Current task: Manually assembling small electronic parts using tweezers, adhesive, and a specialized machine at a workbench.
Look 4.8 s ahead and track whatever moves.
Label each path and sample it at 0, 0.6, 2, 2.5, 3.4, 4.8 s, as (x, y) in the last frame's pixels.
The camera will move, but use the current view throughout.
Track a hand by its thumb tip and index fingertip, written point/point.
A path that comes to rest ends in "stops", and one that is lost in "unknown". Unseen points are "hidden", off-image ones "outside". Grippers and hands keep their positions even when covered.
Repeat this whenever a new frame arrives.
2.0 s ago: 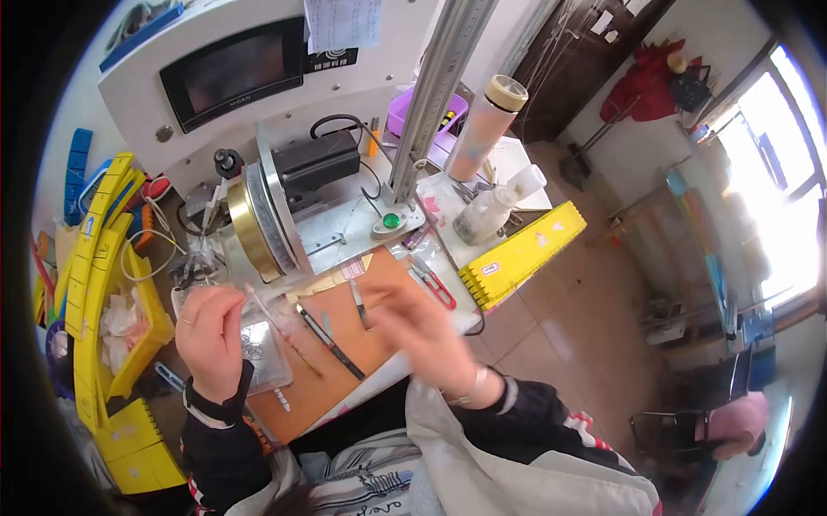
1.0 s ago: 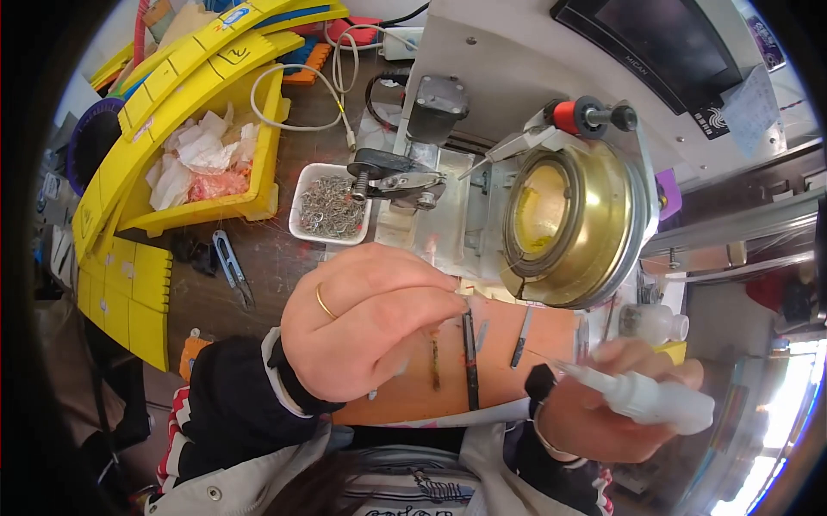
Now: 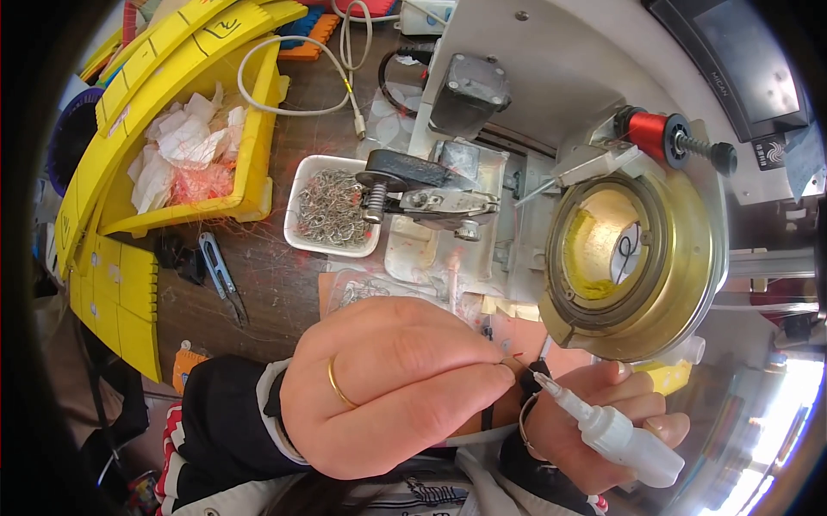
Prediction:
small white glue bottle with needle tip: (627, 442) (627, 445) (716, 348) stops
black metal tweezers: (487, 418) (487, 418) (487, 418) (572, 385) (591, 398) (549, 402)
tiny metal hook with thin line: (513, 360) (508, 356) (483, 313) (508, 338) stops
left hand: (451, 380)/(498, 379) (451, 375)/(489, 381) (443, 317)/(466, 329) (464, 338)/(480, 345) (468, 332)/(489, 344) (470, 356)/(491, 360)
right hand: (633, 479)/(643, 430) (643, 458)/(634, 428) (519, 401)/(538, 375) (587, 384)/(560, 350) (621, 380)/(582, 366) (544, 445)/(527, 431)

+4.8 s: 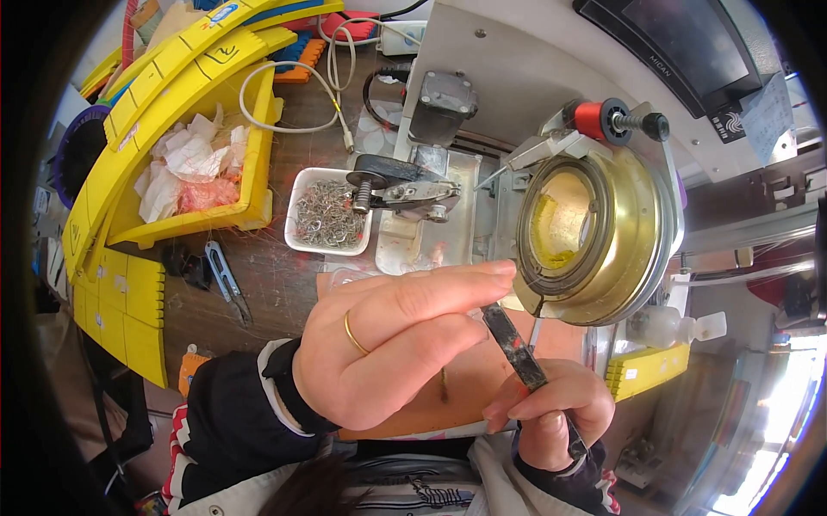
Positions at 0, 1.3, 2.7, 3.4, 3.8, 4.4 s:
black metal tweezers: (529, 370) (511, 383) stops
tiny metal hook with thin line: (483, 316) hidden (662, 427) hidden hidden hidden
left hand: (451, 331)/(467, 327) (456, 206)/(450, 196) (649, 430)/(681, 420) (648, 382)/(672, 400) (591, 391)/(615, 435) (597, 375)/(605, 397)
right hand: (530, 415)/(513, 403) (613, 354)/(618, 322) (651, 434)/(652, 426) (673, 305)/(699, 278) (701, 305)/(719, 282) unknown

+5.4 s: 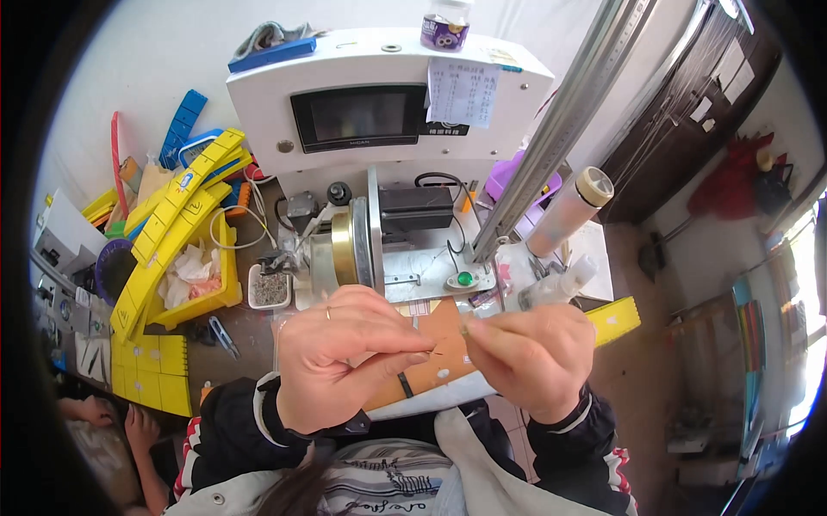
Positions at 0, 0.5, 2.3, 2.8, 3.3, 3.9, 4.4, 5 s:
tiny metal hook with thin line: (437, 352) (462, 356) (591, 380) (550, 365) hidden hidden hidden hidden
left hand: (417, 353)/(423, 343) (445, 361)/(449, 352) (533, 398)/(549, 367) (529, 382)/(549, 357) (533, 377)/(552, 360) (534, 377)/(554, 360) (532, 378)/(554, 357) (547, 405)/(550, 357)
right hand: (481, 328)/(479, 318) (502, 367)/(485, 342) (582, 388)/(581, 387) (555, 364)/(555, 366) (554, 370)/(556, 370) (599, 345)/(603, 347) (638, 337)/(636, 338) (693, 405)/(690, 403)

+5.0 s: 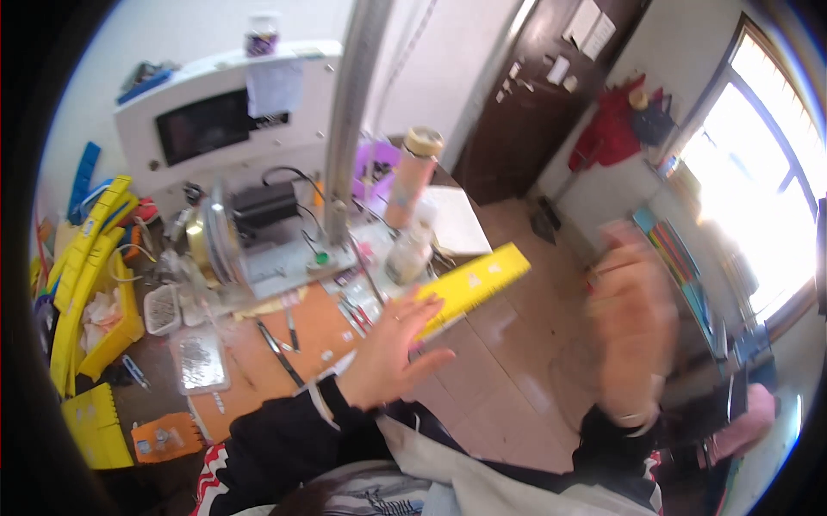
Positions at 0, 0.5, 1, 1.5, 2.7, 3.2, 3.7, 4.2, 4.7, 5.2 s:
left hand: (449, 355)/(438, 307) (285, 346)/(298, 323) (280, 353)/(290, 347) (279, 334)/(294, 343) (287, 390)/(296, 368) (287, 373)/(297, 354) (204, 277)/(204, 258) (227, 250)/(215, 196) (224, 246)/(222, 191) (136, 284)/(143, 271)
right hand: (604, 292)/(599, 293) (471, 17)/(466, 24) outside outside (384, 220)/(382, 223) (370, 216)/(369, 221) (273, 238)/(268, 240) (255, 243)/(251, 247) (255, 241)/(253, 243) (320, 267)/(314, 262)

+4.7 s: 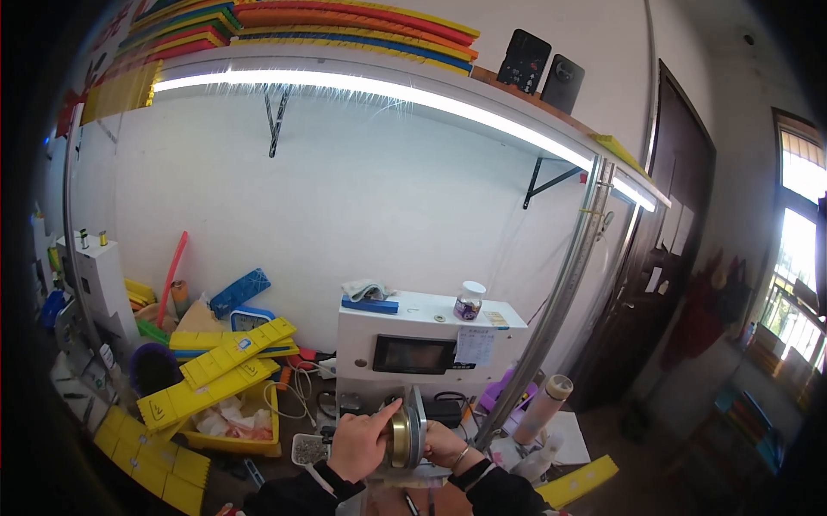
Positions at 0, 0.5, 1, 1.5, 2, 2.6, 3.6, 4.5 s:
left hand: (386, 437)/(398, 401) (289, 430)/(303, 425) (272, 465)/(272, 446) (279, 490)/(276, 475) (249, 496)/(250, 491) (253, 493)/(256, 498) (330, 494)/(330, 483) (325, 492)/(329, 485)
right hand: (404, 436)/(401, 437) (451, 464)/(443, 458) (454, 501)/(453, 491) outside/(461, 508) outside outside (469, 515)/(467, 512) (470, 515)/(468, 512)

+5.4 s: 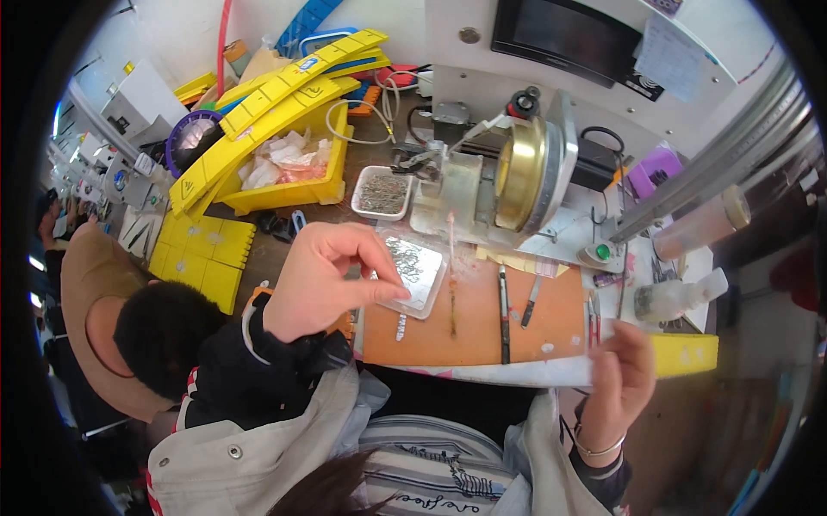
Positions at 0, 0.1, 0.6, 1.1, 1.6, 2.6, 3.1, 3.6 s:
tiny silver metal hook: (406, 295) (437, 331) (455, 336) (472, 318) hidden hidden hidden hidden
left hand: (397, 301)/(385, 288) (429, 338)/(419, 325) (443, 352)/(431, 335) (442, 323)/(456, 297) (378, 161)/(382, 134) (330, 187)/(328, 181) (395, 343)/(417, 366) unknown
right hand: (589, 356)/(598, 328) (483, 360)/(485, 330) (456, 338)/(460, 333) (473, 326)/(482, 325) (581, 322)/(588, 289) (295, 339)/(291, 323) (277, 426)/(272, 410) (236, 486)/(240, 472)

